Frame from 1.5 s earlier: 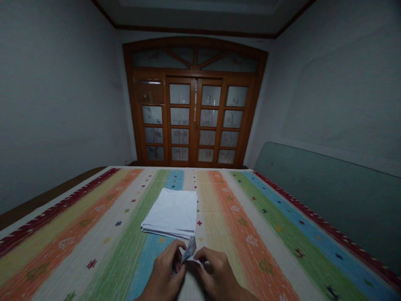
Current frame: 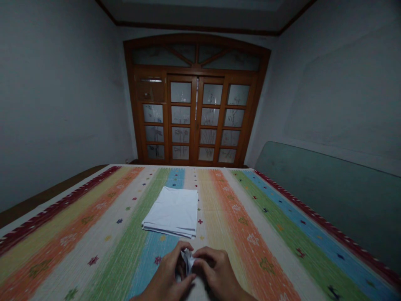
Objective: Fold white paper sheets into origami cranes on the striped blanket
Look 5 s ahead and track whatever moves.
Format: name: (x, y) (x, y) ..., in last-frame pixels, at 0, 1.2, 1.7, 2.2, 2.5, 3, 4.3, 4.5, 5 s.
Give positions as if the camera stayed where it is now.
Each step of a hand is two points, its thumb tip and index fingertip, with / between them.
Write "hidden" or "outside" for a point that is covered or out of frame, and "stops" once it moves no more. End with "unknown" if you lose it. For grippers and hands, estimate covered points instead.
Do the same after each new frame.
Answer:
left hand: (190, 279)/(192, 256) (196, 285)/(194, 256) (186, 258)/(186, 236) (187, 266)/(189, 254) (186, 266)/(187, 270) (185, 263)/(188, 269) (184, 264)/(184, 274) (181, 267)/(185, 274) (183, 267)/(187, 271)
right hand: (194, 260)/(190, 261) (193, 264)/(192, 269) (192, 258)/(195, 264) (191, 261)/(193, 266) (191, 263)/(192, 267) stops

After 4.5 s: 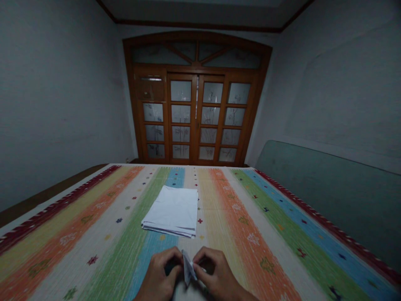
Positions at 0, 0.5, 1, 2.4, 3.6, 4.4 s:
left hand: (181, 267)/(184, 273) (182, 267)/(187, 271) (189, 264)/(188, 262) (192, 265)/(186, 263) (190, 268)/(194, 265) (188, 273)/(194, 260)
right hand: (191, 266)/(193, 271) (190, 265)/(192, 269) (191, 258)/(193, 263) (205, 257)/(198, 250) (200, 258)/(196, 263) (192, 261)/(197, 260)

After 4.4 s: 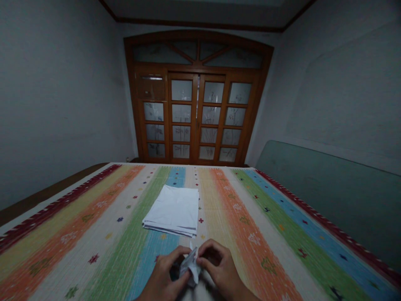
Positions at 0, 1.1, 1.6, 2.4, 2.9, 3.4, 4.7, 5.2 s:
white origami crane: (190, 266) (191, 277) (192, 273) (189, 257) (188, 254) (189, 255) (225, 211) (227, 211)
left hand: (190, 272)/(196, 260) (194, 282)/(195, 265) (193, 276)/(195, 257) (193, 260)/(188, 248) (191, 257)/(187, 249) (193, 259)/(189, 254) (190, 264)/(188, 266) (190, 265)/(189, 266)
right hand: (194, 260)/(199, 259) (196, 255)/(198, 259) (195, 253)/(196, 256) (197, 252)/(197, 244) (193, 253)/(197, 258) (195, 250)/(197, 252) (228, 215)/(225, 210) (228, 217)/(226, 205)

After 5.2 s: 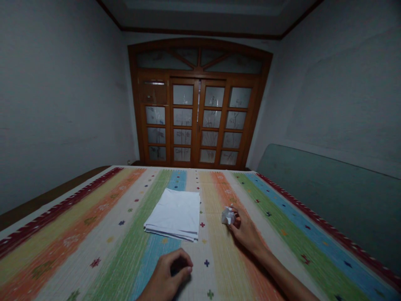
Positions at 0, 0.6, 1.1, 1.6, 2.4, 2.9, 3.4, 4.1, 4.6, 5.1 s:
white paper sheet: (175, 211) (175, 211) (175, 211) (175, 211) (181, 220) (181, 231) (189, 252) (190, 256) stops
left hand: (192, 270)/(191, 272) (192, 269)/(191, 272) (193, 269)/(191, 273) (191, 268)/(191, 272) (171, 245)/(181, 236) (178, 255)/(186, 254) (201, 293)/(202, 289) (192, 274)/(197, 241) (186, 262)/(190, 235) (180, 250)/(175, 224)
right hand: (230, 222)/(228, 209) (229, 227)/(220, 218) (204, 258)/(195, 238) (203, 258)/(195, 233) (212, 258)/(199, 252) (215, 251)/(203, 246) (203, 260)/(195, 243) (198, 271)/(190, 241) (201, 252)/(200, 229) (205, 246)/(208, 225)

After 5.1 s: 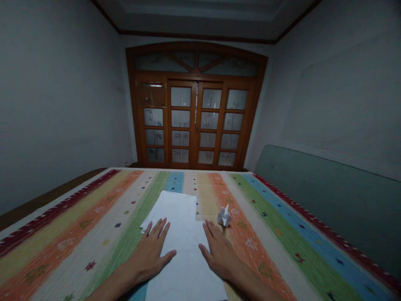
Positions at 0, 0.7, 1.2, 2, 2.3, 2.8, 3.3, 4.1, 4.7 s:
left hand: (176, 251)/(171, 225) (184, 269)/(190, 237) (167, 253)/(176, 230) (149, 256)/(172, 244) (157, 247)/(172, 244) (163, 250)/(172, 248) (160, 248)/(172, 247) (158, 247)/(172, 247) (158, 264)/(175, 245)
right hand: (201, 246)/(204, 226) (193, 268)/(187, 240) (201, 252)/(197, 233) (216, 254)/(203, 246) (217, 250)/(203, 247) (217, 250)/(203, 248) (212, 246)/(203, 249) (212, 252)/(204, 252) (212, 245)/(206, 249)

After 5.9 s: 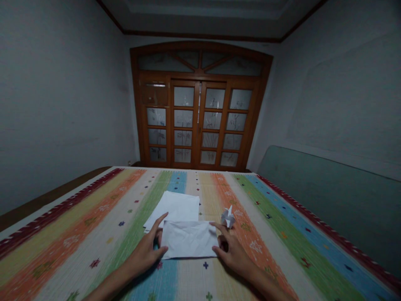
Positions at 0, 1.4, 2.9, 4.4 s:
white paper sheet: (190, 240) (191, 243) (193, 252) (195, 252)
left hand: (165, 248)/(170, 218) (176, 266)/(188, 244) (181, 253)/(187, 238) (179, 244)/(185, 232)
right hand: (214, 248)/(208, 232) (207, 267)/(196, 249) (210, 270)/(202, 268) (212, 247)/(210, 231)

